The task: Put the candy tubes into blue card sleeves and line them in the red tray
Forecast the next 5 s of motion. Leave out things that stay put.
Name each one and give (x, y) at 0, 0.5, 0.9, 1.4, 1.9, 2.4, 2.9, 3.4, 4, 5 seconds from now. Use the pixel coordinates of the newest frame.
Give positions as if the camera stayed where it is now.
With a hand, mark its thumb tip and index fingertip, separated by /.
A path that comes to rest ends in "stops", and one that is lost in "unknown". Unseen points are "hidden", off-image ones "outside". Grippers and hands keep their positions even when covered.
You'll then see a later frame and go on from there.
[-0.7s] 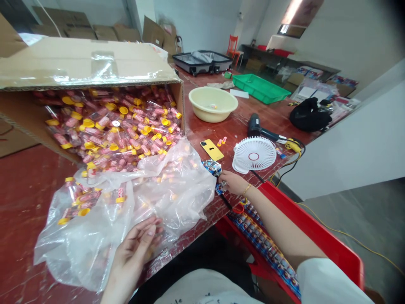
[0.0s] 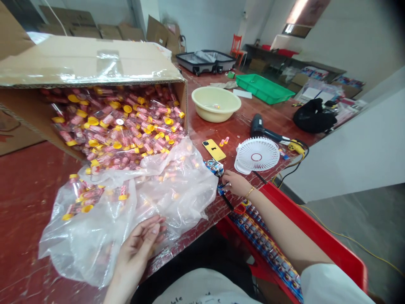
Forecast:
stack of blue card sleeves: (221, 188) (222, 189) (222, 189) (224, 188) (181, 246) (126, 247) (133, 242) (153, 236) (154, 239) (156, 231)
pink candy tube with yellow cap: hidden hidden hidden hidden hidden (109, 210) (118, 195) (160, 201) (159, 214) (164, 222)
left hand: (158, 226)/(158, 218) (164, 225)/(163, 218) (164, 226)/(162, 219) (170, 230)/(172, 221) (183, 246)/(188, 250) (121, 246)/(135, 240) (130, 239)/(139, 235) (162, 230)/(162, 233) (161, 230)/(166, 225) (164, 226)/(169, 222)
right hand: (225, 188)/(224, 185) (226, 188)/(225, 188) (226, 187)/(223, 185) (232, 190)/(232, 190) (183, 262)/(168, 230) (126, 214)/(108, 214) (121, 201)/(116, 192) (163, 209)/(162, 198) (158, 208)/(164, 202) (158, 246)/(163, 212)

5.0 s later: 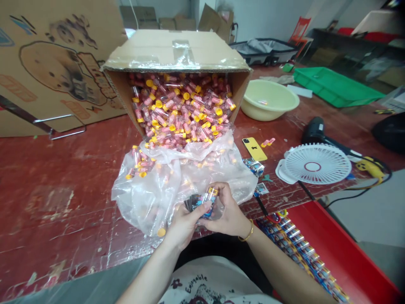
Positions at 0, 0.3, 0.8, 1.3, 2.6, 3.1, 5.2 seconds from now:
stack of blue card sleeves: (196, 206) (209, 219) (226, 234) (214, 205) (201, 202) (199, 200) (152, 149)
pink candy tube with yellow cap: (209, 200) (258, 212) (287, 218) hidden hidden hidden hidden
pink candy tube with yellow cap: hidden hidden hidden hidden (214, 167) (208, 194) hidden
left hand: (211, 203)/(210, 201) (222, 217)/(221, 211) (242, 237)/(234, 235) (228, 203)/(226, 207) (217, 205)/(211, 198) (211, 190)/(212, 191) (157, 143)/(161, 142)
right hand: (202, 219)/(210, 191) (274, 211)/(276, 208) (292, 210)/(292, 214) (258, 173)/(256, 170) (216, 168)/(220, 166) (210, 197)/(210, 184) unknown

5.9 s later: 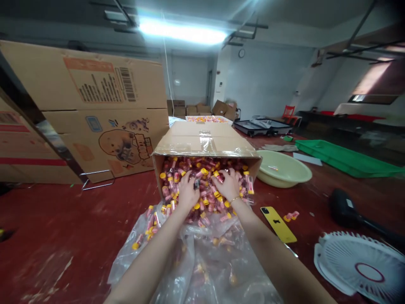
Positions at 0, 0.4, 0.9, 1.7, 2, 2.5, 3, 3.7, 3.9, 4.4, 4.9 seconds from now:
stack of blue card sleeves: (196, 183) (193, 209) (194, 241) outside outside outside outside outside outside outside outside
heap of pink candy tubes: (208, 189) (207, 204) (208, 209) stops
pink candy tube with yellow cap: hidden hidden hidden hidden (270, 290) outside outside outside outside outside hidden
left hand: (195, 189)/(197, 181) (191, 215)/(196, 200) (191, 249)/(199, 229) (223, 299)/(221, 297) outside outside outside outside outside outside outside
right hand: (214, 177)/(219, 173) (216, 199)/(219, 192) (234, 267)/(218, 239) (278, 266)/(268, 250) (273, 299)/(284, 285) outside/(266, 296) outside outside outside outside (295, 250)/(296, 249)

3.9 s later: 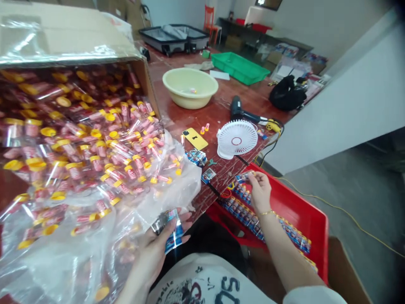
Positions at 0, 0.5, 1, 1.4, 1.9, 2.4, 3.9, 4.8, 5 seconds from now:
stack of blue card sleeves: (168, 229) (175, 227) (156, 223) (147, 223) (151, 226) (149, 221) (173, 229) (166, 233) (158, 231)
pink candy tube with yellow cap: (244, 177) (250, 194) hidden hidden hidden hidden hidden hidden hidden
pink candy tube with yellow cap: (183, 140) (183, 140) (183, 140) (184, 140) (165, 190) (168, 208) (249, 195) hidden hidden
left hand: (178, 218)/(176, 211) (187, 218)/(181, 213) (167, 212)/(169, 213) (155, 211)/(161, 212) (166, 217)/(163, 216) (158, 207)/(167, 204) (187, 223)/(181, 215) (174, 219)/(178, 219) (169, 220)/(170, 218)
right hand: (245, 175)/(247, 176) (250, 187)/(251, 189) (195, 156)/(196, 155) (181, 146)/(183, 136) (161, 196)/(157, 180) (155, 245)/(157, 201) (245, 201)/(254, 193) (238, 185)/(243, 180) (193, 173)/(189, 172)

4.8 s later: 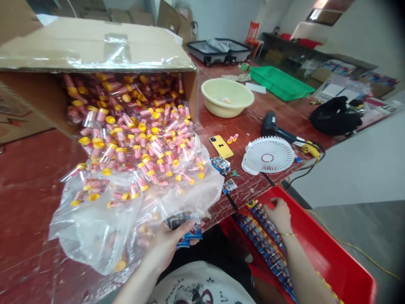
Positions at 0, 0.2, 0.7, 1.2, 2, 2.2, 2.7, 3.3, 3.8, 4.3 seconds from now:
stack of blue card sleeves: (185, 229) (179, 224) (172, 221) (174, 218) (175, 219) (176, 219) (178, 214) (178, 218) (187, 219) (171, 224)
pink candy tube with yellow cap: hidden hidden (196, 184) (188, 190) (190, 190) (185, 196) (190, 211) (196, 210) (286, 230) hidden
left hand: (195, 218)/(196, 218) (191, 217)/(190, 216) (184, 218)/(182, 210) (190, 217)/(183, 213) (190, 217)/(183, 218) (191, 218)/(185, 217) (189, 203)/(192, 201) (192, 214)/(194, 209) (203, 217)/(195, 209) (186, 217)/(186, 218)
right hand: (259, 203)/(265, 199) (217, 178)/(212, 176) (201, 186)/(203, 176) (191, 190)/(194, 184) (194, 192)/(194, 184) (187, 194)/(189, 190) (185, 241)/(189, 198) (188, 230)/(197, 202) (276, 229)/(291, 227) (259, 204)/(264, 202)

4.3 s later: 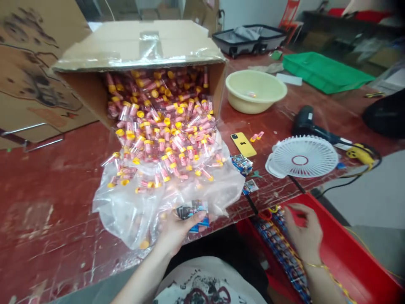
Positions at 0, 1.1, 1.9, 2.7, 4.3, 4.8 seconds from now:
stack of blue card sleeves: (193, 215) (192, 216) (194, 211) (199, 220) (177, 216) (190, 214)
pink candy tube with yellow cap: hidden (207, 191) (210, 204) (313, 224) hidden hidden
left hand: (207, 211)/(207, 212) (206, 213)/(204, 211) (209, 205)/(210, 201) (216, 221)/(208, 210) (187, 212)/(188, 209) (206, 213)/(200, 212)
right hand: (286, 211)/(293, 210) (207, 189)/(210, 183) (200, 219)/(211, 194) (296, 228)/(315, 221) unknown

